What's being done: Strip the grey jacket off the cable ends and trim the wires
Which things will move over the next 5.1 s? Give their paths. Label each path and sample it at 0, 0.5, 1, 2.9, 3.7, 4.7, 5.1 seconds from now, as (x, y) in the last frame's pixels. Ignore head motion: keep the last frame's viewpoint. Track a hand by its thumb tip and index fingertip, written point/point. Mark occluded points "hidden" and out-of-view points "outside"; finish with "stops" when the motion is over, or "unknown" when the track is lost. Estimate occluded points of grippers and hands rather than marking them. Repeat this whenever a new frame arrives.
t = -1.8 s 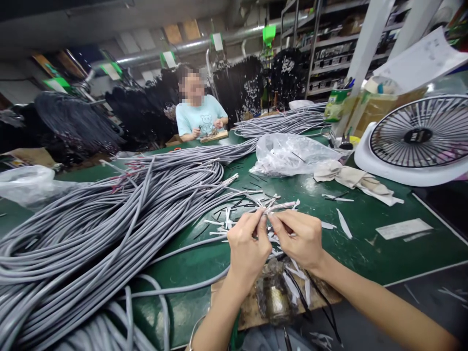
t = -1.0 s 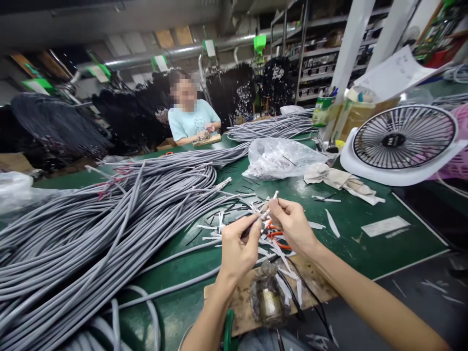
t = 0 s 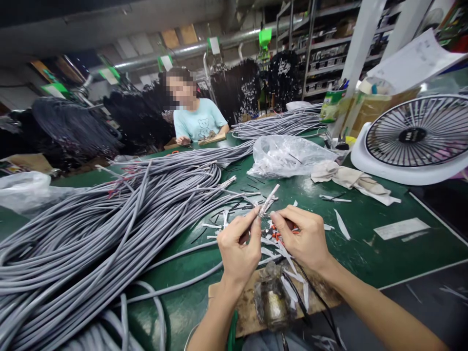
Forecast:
grey cable with stripped end: (257, 217) (259, 224) (245, 217) (248, 212) (252, 212) (257, 220) (258, 217)
left hand: (260, 223)/(262, 208) (264, 224)/(268, 214) (255, 217)/(260, 212) (251, 212)/(258, 214) (253, 219)/(254, 209) (260, 223)/(262, 216) (265, 222)/(262, 212)
right hand: (273, 217)/(274, 227) (271, 223)/(270, 230) (258, 248)/(254, 253) (261, 211)/(261, 220) (264, 215)/(263, 221) (266, 220)/(262, 224) (270, 208)/(270, 219)

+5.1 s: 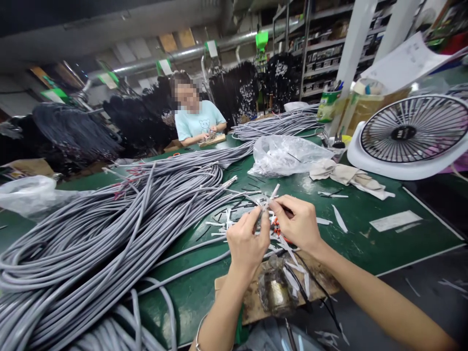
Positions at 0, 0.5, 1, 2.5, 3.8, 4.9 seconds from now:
grey cable with stripped end: (261, 213) (266, 217) (258, 214) (262, 214) (225, 202) (254, 208)
left hand: (267, 216)/(264, 208) (271, 216)/(277, 214) (262, 215)/(265, 206) (265, 212)/(263, 224) (235, 198)/(237, 209) (258, 209)/(258, 204)
right hand: (272, 203)/(272, 213) (280, 192)/(275, 198) (264, 215)/(264, 208) (268, 213)/(266, 221) (260, 253)/(258, 262) (277, 196)/(275, 206)

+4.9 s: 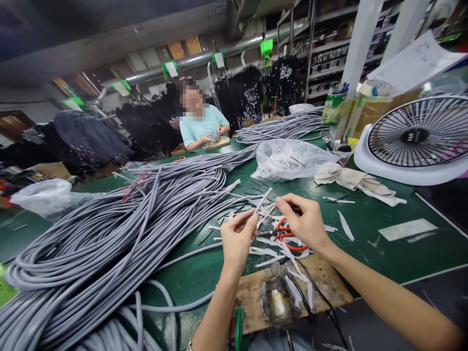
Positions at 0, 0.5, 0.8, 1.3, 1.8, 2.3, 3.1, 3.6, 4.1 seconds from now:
grey cable with stripped end: (254, 214) (256, 218) (246, 212) (253, 214) (256, 215) (258, 222) (262, 223) (252, 226) (255, 229)
short thin black tube: (295, 209) (279, 220) (276, 257) hidden hidden hidden hidden hidden hidden
left hand: (259, 215)/(259, 210) (260, 217)/(262, 228) (250, 210)/(253, 220) (256, 218)/(255, 214) (258, 219)/(258, 215) (260, 221)/(264, 223) (260, 218)/(263, 223) unknown
right hand: (277, 202)/(276, 212) (268, 226)/(262, 227) (267, 259)/(260, 268) (271, 215)/(270, 225) (270, 215)/(275, 230) (269, 224)/(265, 226) (276, 205)/(274, 211) (276, 212)/(277, 219) (278, 201)/(282, 213)

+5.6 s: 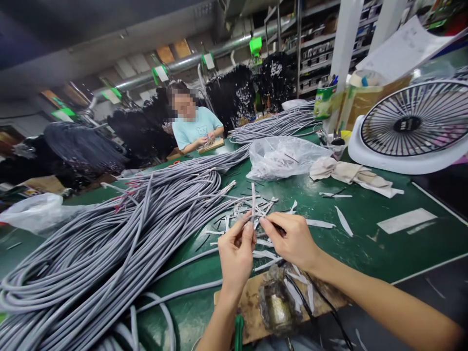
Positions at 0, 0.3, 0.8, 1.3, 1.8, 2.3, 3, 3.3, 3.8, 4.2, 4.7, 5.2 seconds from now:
grey cable with stripped end: (252, 220) (260, 221) (257, 228) (256, 219) (262, 240) (256, 224) (248, 212) (247, 216) (245, 216) (252, 212) (246, 228) (240, 218)
left hand: (253, 224)/(253, 211) (263, 228)/(260, 215) (264, 227)/(269, 216) (264, 216)/(262, 205) (268, 225)/(269, 229) (234, 213)/(239, 219) (256, 212)/(257, 216) (252, 212)/(252, 215) (250, 216)/(246, 206) (257, 215)/(257, 209) (231, 213)/(235, 220) (245, 215)/(243, 211)
right hand: (263, 221)/(268, 234) (271, 210)/(275, 226) (286, 192)/(287, 209) (266, 200)/(264, 208) (286, 182)/(280, 190) (252, 229)/(252, 209) (259, 225)/(262, 206) (262, 235)/(265, 222) (252, 219)/(256, 199) (256, 213)/(256, 214) (258, 210)/(261, 213) unknown

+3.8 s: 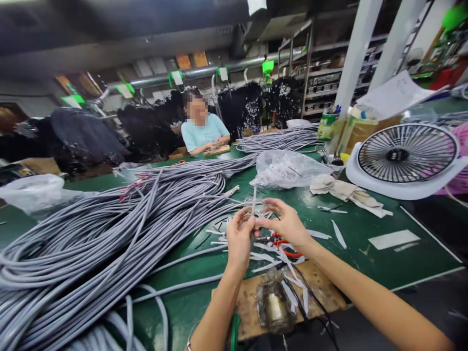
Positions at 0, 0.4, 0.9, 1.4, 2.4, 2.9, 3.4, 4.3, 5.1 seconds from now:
grey cable with stripped end: (252, 216) (260, 214) (252, 228) (248, 218) (263, 221) (259, 221) (260, 223) (252, 219) (259, 230)
short thin black tube: hidden hidden (274, 210) hidden hidden hidden hidden hidden (284, 213)
left hand: (258, 217)/(254, 208) (265, 216)/(263, 212) (240, 212)/(242, 220) (253, 215)/(251, 213) (269, 225)/(266, 220) (264, 223)/(259, 216) (265, 223)/(261, 217) (259, 219)/(253, 214) (244, 215)/(246, 220)
right hand: (259, 220)/(263, 203) (264, 215)/(263, 216) (266, 213)/(267, 215) unknown

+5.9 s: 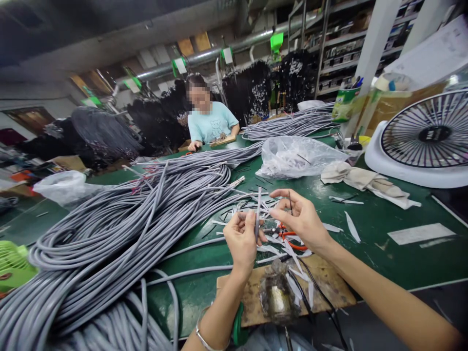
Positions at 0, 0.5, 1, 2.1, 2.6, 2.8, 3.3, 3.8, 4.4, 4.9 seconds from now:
grey cable with stripped end: (257, 222) (261, 221) (256, 222) (262, 220) (264, 220) (264, 217) (253, 211) (237, 209) (247, 230) (239, 229)
short thin black tube: (290, 202) (281, 211) (285, 205) (291, 212) (282, 212) (283, 209) (283, 201) (283, 204) (283, 208) (289, 203)
left hand: (255, 211)/(258, 220) (258, 209)/(261, 216) (242, 206)/(248, 215) (256, 207)/(255, 211) (224, 201)/(221, 201) (278, 228)/(273, 207) (259, 213)/(262, 214) (246, 209)/(249, 212) (262, 222)/(264, 225) (263, 218)/(263, 215)
right hand: (270, 210)/(271, 197) (266, 214)/(265, 214) (272, 206)/(274, 212) (281, 211)/(278, 202) (269, 212)/(271, 219) (268, 213)/(266, 218) (278, 205)/(276, 212) (277, 197)/(272, 202) (283, 201)/(288, 215) (272, 211)/(274, 219)

